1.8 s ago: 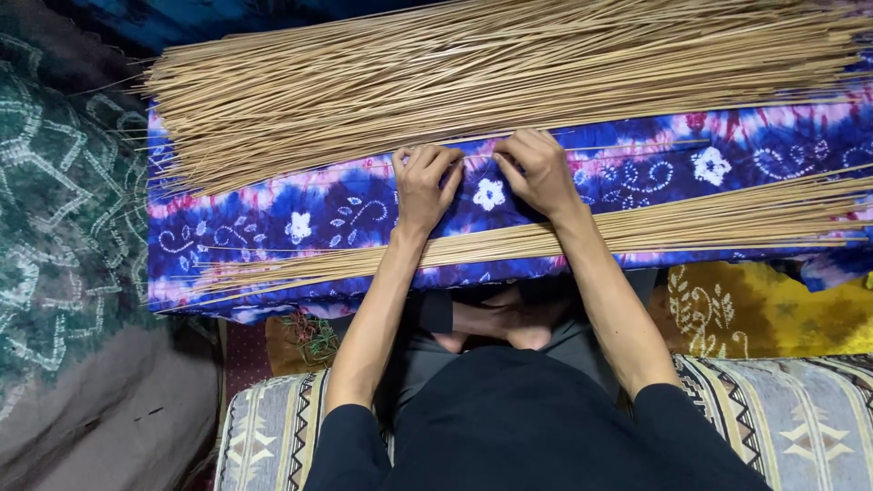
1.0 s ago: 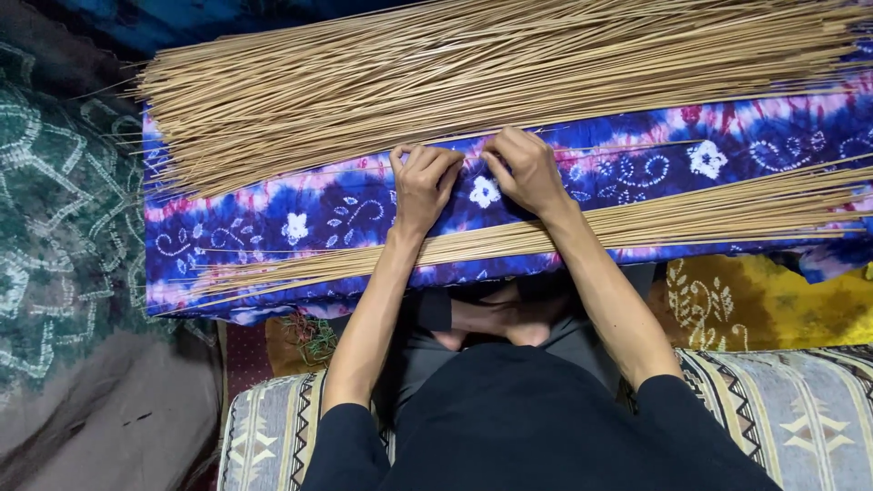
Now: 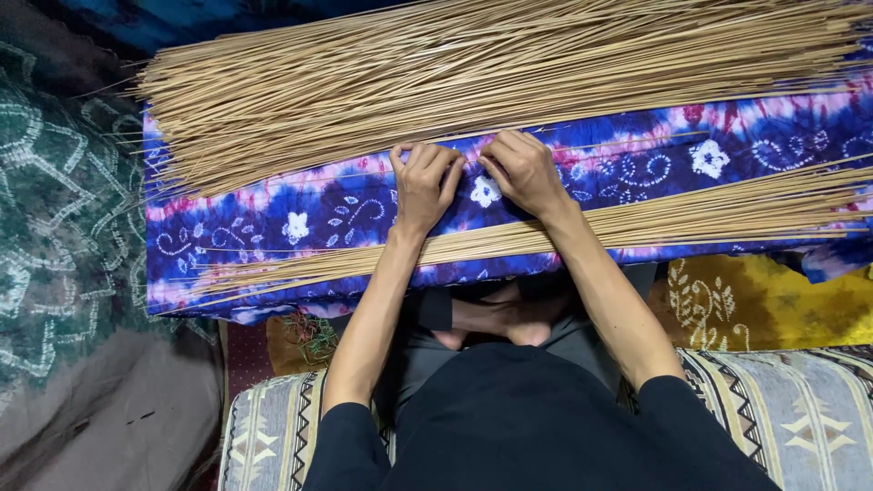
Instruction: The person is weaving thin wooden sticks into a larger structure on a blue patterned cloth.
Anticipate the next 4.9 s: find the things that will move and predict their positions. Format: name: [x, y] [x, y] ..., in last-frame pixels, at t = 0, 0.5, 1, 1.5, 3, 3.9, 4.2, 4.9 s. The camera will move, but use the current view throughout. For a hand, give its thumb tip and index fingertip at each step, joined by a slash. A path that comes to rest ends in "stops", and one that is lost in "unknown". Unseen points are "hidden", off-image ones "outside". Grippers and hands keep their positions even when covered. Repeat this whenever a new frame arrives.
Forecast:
thin wooden stick: [461, 158] [438, 162] [405, 168] [370, 183] [310, 181] [264, 190] [260, 195] [403, 195]
left hand: [462, 158]/[461, 159] [466, 162]/[465, 160] [459, 160]/[458, 159] [468, 166]/[469, 163] [467, 163]/[470, 162] [464, 160]/[468, 157] [458, 157]/[460, 155] [475, 179]/[480, 179]
right hand: [478, 156]/[482, 157] [477, 159]/[481, 161] [490, 152]/[490, 152] [478, 161]/[480, 162] [479, 160]/[480, 162] [490, 156]/[489, 154] [521, 126]/[522, 126] [545, 172]/[534, 166]

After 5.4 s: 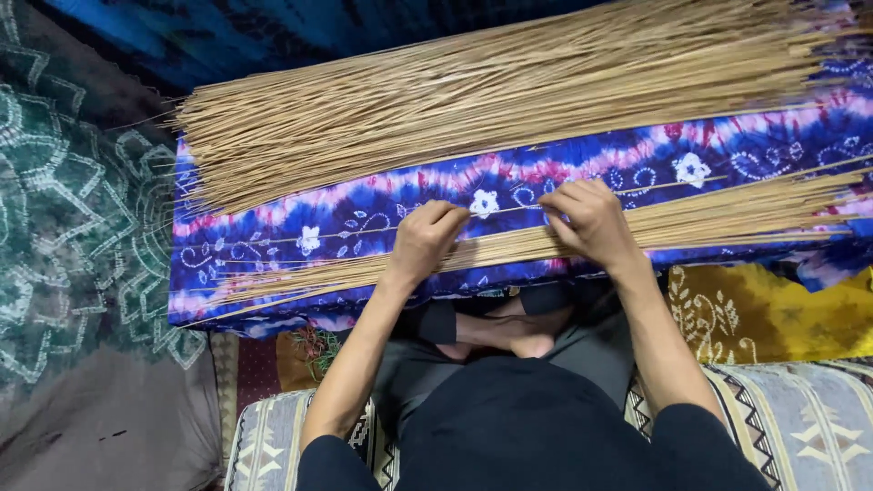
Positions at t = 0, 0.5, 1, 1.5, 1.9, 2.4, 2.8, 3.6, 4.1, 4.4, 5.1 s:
thin wooden stick: [464, 215] [477, 234] hidden hidden hidden hidden hidden hidden hidden hidden hidden
left hand: [465, 217]/[467, 216] [491, 231]/[494, 229] [484, 238]/[486, 237] [487, 250]/[490, 248] [469, 250]/[472, 248] [454, 251]/[459, 250] [465, 251]/[468, 250] [466, 261]/[463, 241] [464, 256]/[464, 247] [472, 258]/[469, 246] [472, 262]/[469, 250]
right hand: [547, 211]/[542, 207] [513, 232]/[515, 231] [525, 236]/[527, 235] [511, 254]/[511, 249] [508, 247]/[511, 250] [514, 250]/[517, 251] [493, 259]/[493, 255] [522, 256]/[527, 234] [526, 246]/[530, 236] [524, 251]/[531, 236] [535, 250]/[540, 240]

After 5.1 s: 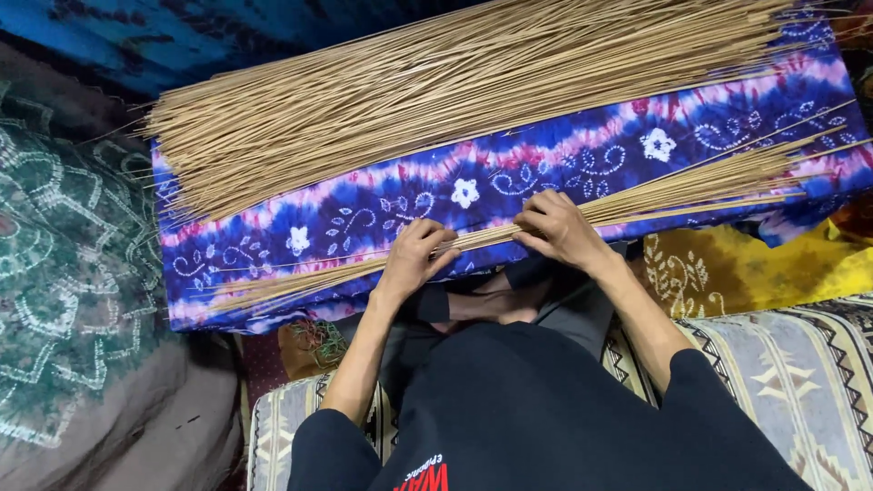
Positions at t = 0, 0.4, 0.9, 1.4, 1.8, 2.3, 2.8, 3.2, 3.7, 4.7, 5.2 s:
thin wooden stick: hidden hidden hidden [488, 141] [488, 142] [483, 143] [493, 80] outside outside [254, 160] [287, 178]
left hand: [457, 250]/[454, 239] [455, 236]/[452, 222] [463, 161]/[464, 148] [459, 162]/[459, 156] [457, 161]/[458, 150] [450, 153]/[450, 147] [452, 114]/[457, 102] [529, 3]/outside [431, 48]/[426, 33] [406, 148]/[402, 143] [449, 166]/[443, 161]
right hand: [515, 234]/[519, 224] [521, 194]/[524, 191] [505, 140]/[507, 138] [508, 143]/[509, 140] [497, 147]/[500, 146] [499, 136]/[499, 137] [504, 126]/[498, 120] [436, 135]/[432, 116] [421, 106]/[418, 96] [515, 134]/[512, 130] [557, 142]/[552, 137]

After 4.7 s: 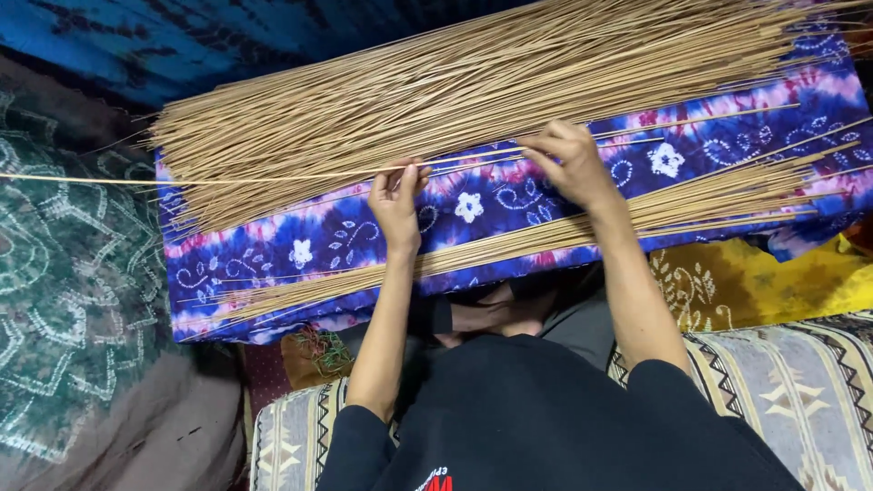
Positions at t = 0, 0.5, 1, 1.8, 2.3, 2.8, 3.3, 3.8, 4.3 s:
thin wooden stick: [259, 180] [292, 196] [323, 201] [408, 196] [400, 202] [400, 206] [404, 204] [403, 201] [405, 188]
left hand: [413, 166]/[408, 160] [456, 185]/[450, 180] [477, 187]/[478, 167] [460, 177]/[465, 174] [463, 178]/[468, 176] [466, 181]/[470, 180] [468, 180]/[471, 177] [468, 179]/[471, 178] [462, 175]/[464, 173]
right hand: [523, 151]/[521, 147] [566, 157]/[561, 153] [572, 145]/[566, 140] [507, 162]/[501, 151] [503, 156]/[502, 162] [501, 160]/[498, 156] [496, 164]/[498, 166] [496, 160]/[499, 172] [492, 166]/[497, 166]

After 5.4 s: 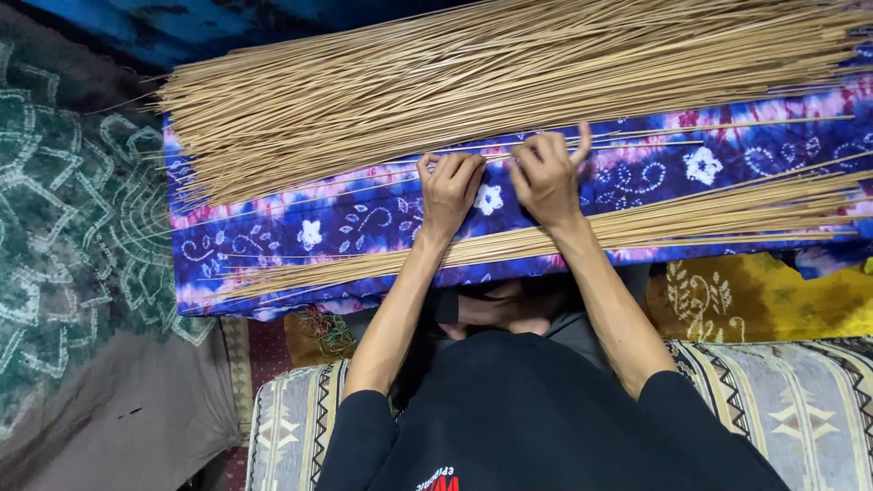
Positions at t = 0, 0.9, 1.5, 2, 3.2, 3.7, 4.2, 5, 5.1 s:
left hand: [484, 163]/[485, 161] [480, 162]/[480, 160] [479, 160]/[480, 155] [479, 161]/[480, 158] [470, 162]/[468, 159] [471, 163]/[467, 159] [465, 165]/[463, 162] [462, 173]/[464, 169] [462, 173]/[463, 170]

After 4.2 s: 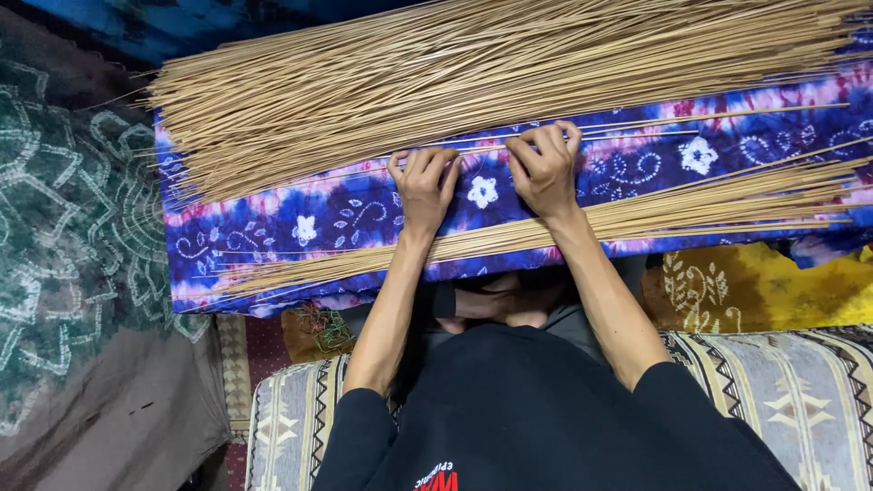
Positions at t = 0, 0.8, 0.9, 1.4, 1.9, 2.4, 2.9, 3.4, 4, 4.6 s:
thin wooden stick: [431, 160] [431, 161] [432, 162] [432, 167] [433, 167] [431, 163] [433, 166] [426, 174] [420, 170] [420, 178]
right hand: [511, 147]/[509, 147] [500, 157]/[496, 156] [497, 159]/[493, 158] [495, 160]/[494, 159] [486, 156]/[495, 159] [498, 151]/[498, 151] [493, 155]/[494, 154] [483, 161]/[483, 165] [484, 157]/[487, 158] [478, 169]/[478, 167]

